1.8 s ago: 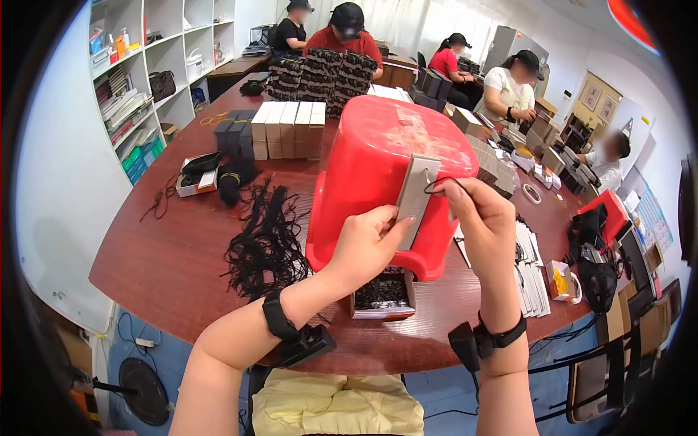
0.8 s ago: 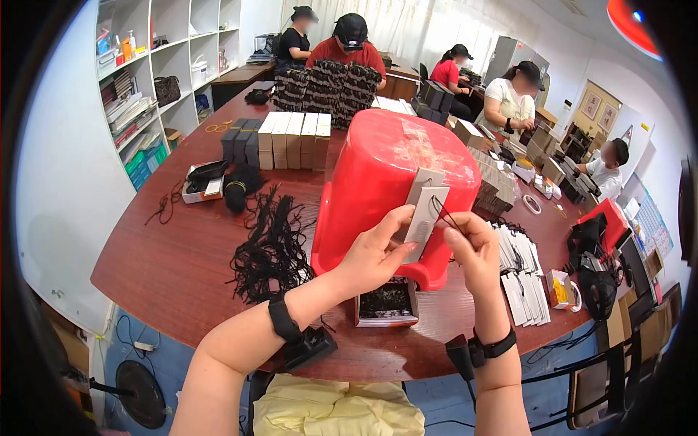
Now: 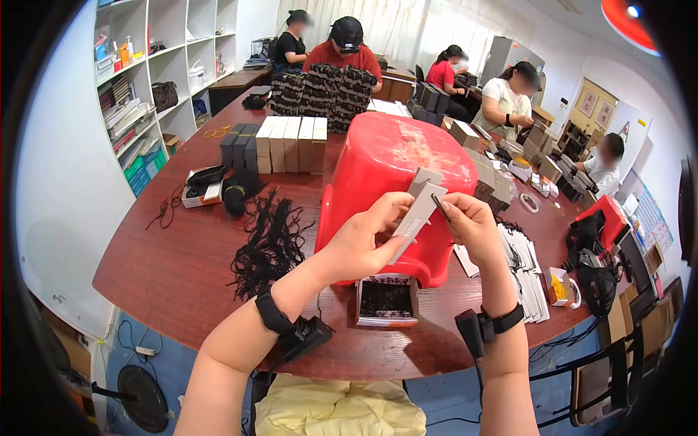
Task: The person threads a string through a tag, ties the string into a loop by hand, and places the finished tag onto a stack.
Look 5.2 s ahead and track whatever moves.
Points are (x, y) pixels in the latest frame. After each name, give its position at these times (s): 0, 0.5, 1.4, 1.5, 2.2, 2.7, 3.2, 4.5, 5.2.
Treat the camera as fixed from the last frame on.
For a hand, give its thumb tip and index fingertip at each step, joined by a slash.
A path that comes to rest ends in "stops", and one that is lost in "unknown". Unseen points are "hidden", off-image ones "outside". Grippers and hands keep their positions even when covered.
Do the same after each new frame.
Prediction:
grey paper hang tag: (416, 221) (425, 222) (422, 250) (421, 249) (412, 280) (399, 291) (442, 295) (514, 294) (511, 297)
black string: (441, 207) (436, 205) (436, 217) (436, 218) (453, 246) (475, 247) (445, 247) hidden hidden
black string: (320, 305) (320, 305) (320, 305) (320, 305) (320, 305) (320, 305) (320, 305) (320, 305) (341, 321)
left hand: (406, 241)/(416, 200) (402, 231)/(431, 202) (397, 254)/(425, 232) (396, 254)/(424, 232) (404, 270)/(429, 238) (396, 286)/(418, 267) (431, 289)/(436, 269) (299, 266)/(302, 261) (334, 319)/(332, 313)
right hand: (443, 202)/(433, 205) (442, 199)/(430, 203) (442, 200)/(433, 205) (442, 197)/(436, 202) (498, 259)/(495, 219) (538, 218)/(544, 226) (486, 253)/(488, 239) (515, 306)/(529, 288) (445, 330)/(446, 317)

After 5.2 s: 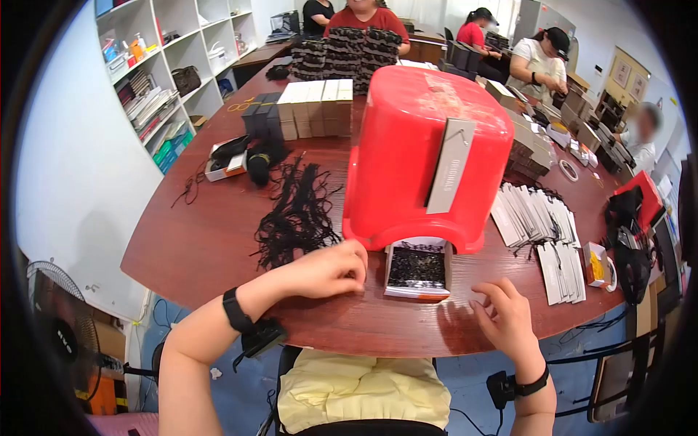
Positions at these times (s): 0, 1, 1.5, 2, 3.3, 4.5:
black string: (359, 294) (395, 231) (358, 213) (364, 221) (421, 255) (431, 235)
left hand: (358, 290)/(357, 284) (400, 244)/(398, 241) (413, 249)/(408, 248) (415, 255)/(408, 253) (406, 253)/(412, 256) (413, 252)/(419, 251)
right hand: (478, 306)/(479, 291) (417, 270)/(418, 258) (429, 247)/(429, 241) (427, 249)/(434, 246) (425, 270)/(424, 262) (491, 228)/(481, 220)

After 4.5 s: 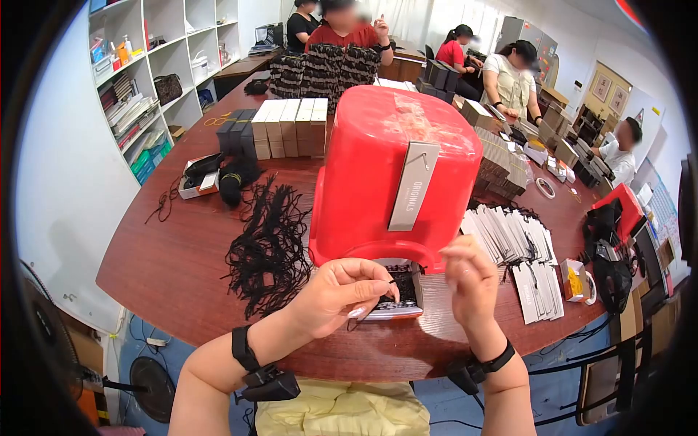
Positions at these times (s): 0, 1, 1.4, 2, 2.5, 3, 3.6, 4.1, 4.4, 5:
black string: (390, 284) (410, 294) (398, 304) (400, 314) (401, 299) (401, 322) (404, 278) (398, 300) (399, 301) (401, 283)
left hand: (380, 285)/(386, 284) (406, 294)/(410, 293) (402, 304)/(402, 298) (402, 304)/(410, 300) (397, 300)/(404, 288) (399, 310)/(407, 311) (393, 292)/(396, 288) (394, 292)/(400, 288) (394, 291)/(403, 288) (389, 283)/(391, 281)
right hand: (462, 258)/(451, 250) (418, 291)/(412, 291) (426, 273)/(426, 272) (411, 290)/(406, 294) (414, 287)/(407, 292) (410, 298)/(404, 307) (415, 281)/(415, 267) (404, 290)/(406, 283) (410, 295)/(405, 285) (409, 286)/(399, 281)

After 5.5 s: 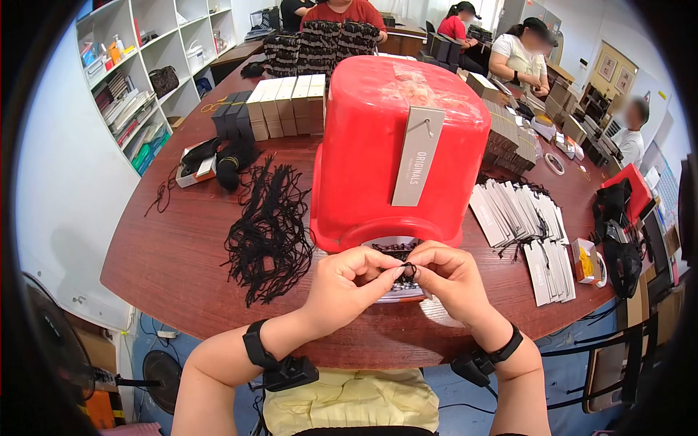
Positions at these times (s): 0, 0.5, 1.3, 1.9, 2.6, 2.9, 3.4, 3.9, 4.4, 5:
black string: (408, 271) (410, 272) (394, 321) (391, 301) (437, 262) (444, 229) (452, 180) (459, 194) (460, 189) (453, 200)
left hand: (394, 272)/(396, 269) (397, 277)/(401, 267) (409, 295)/(426, 265) (399, 268)/(411, 245) (379, 262)/(384, 260) (431, 286)/(449, 261) (416, 212)/(406, 192) (404, 195)/(389, 179) (411, 203)/(399, 180) (424, 189)/(419, 173)
right hand: (412, 272)/(406, 269) (415, 271)/(416, 267) (439, 249)/(434, 245) (395, 299)/(400, 290) (485, 281)/(489, 273) (424, 332)/(400, 252) (451, 192)/(447, 181) (444, 194)/(447, 201) (438, 189)/(450, 197) (445, 212)/(445, 214)

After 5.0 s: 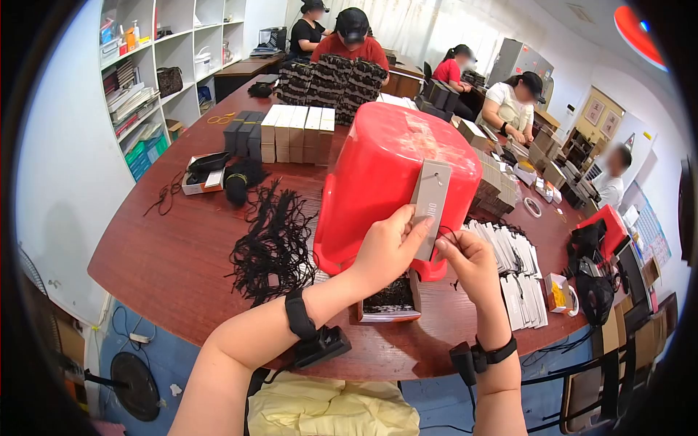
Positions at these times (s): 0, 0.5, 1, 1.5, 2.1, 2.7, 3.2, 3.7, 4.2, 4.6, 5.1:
grey paper hang tag: (430, 209) (427, 202) (430, 211) (442, 231) (448, 243) (447, 277) (449, 271) (494, 281) (510, 297) (510, 302) (511, 307)
black string: (447, 234) (439, 190) (459, 209) (449, 202) (514, 210) (496, 237) (460, 224) (491, 248) hidden hidden hidden
black string: hidden hidden hidden hidden hidden hidden hidden hidden (304, 252) (311, 252) (409, 277)
left hand: (427, 224)/(422, 211) (419, 223)/(415, 227) (415, 232)/(423, 191) (417, 245)/(438, 215) (427, 255)/(449, 215) (432, 287)/(456, 250) (451, 286)/(456, 257) (431, 265)/(435, 257) (297, 259)/(299, 256) (314, 268)/(313, 264) (400, 271)/(395, 269)
right hand: (441, 244)/(440, 246) (434, 202)/(429, 216) (474, 192)/(448, 191) (449, 187)/(440, 197) (568, 206)/(564, 200) (548, 206)/(548, 192) (506, 242)/(506, 233) (502, 310)/(505, 311) (501, 303)/(506, 293) (480, 305)/(484, 294) (438, 331)/(422, 331)

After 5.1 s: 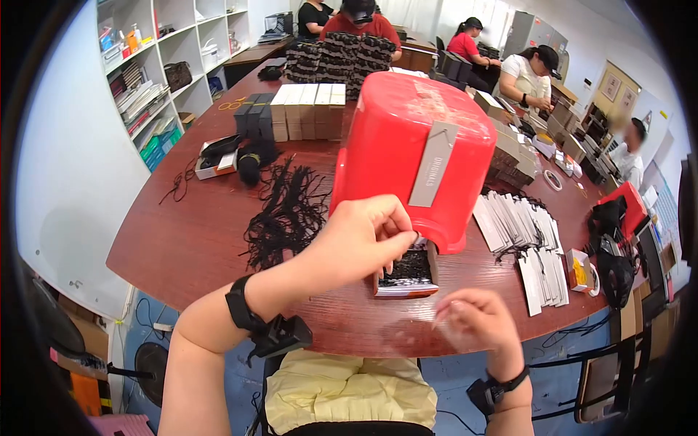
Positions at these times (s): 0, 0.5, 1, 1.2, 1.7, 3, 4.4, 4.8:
black string: (421, 245) (422, 274) (395, 313) (388, 316) (389, 305) (394, 302) (422, 250) (429, 253)
left hand: (411, 239)/(406, 237) (393, 294)/(395, 282) (428, 286)/(441, 268) (424, 295)/(433, 281) (392, 222)/(401, 217) (407, 254)/(407, 249) (407, 248)/(421, 245) (412, 258)/(425, 257)
right hand: (454, 305)/(438, 306) (457, 255)/(439, 256) (413, 288)/(397, 283) (404, 288)/(397, 286) (416, 275)/(415, 264) (416, 262)/(421, 235) (439, 255)/(435, 247) (447, 244)/(440, 234)

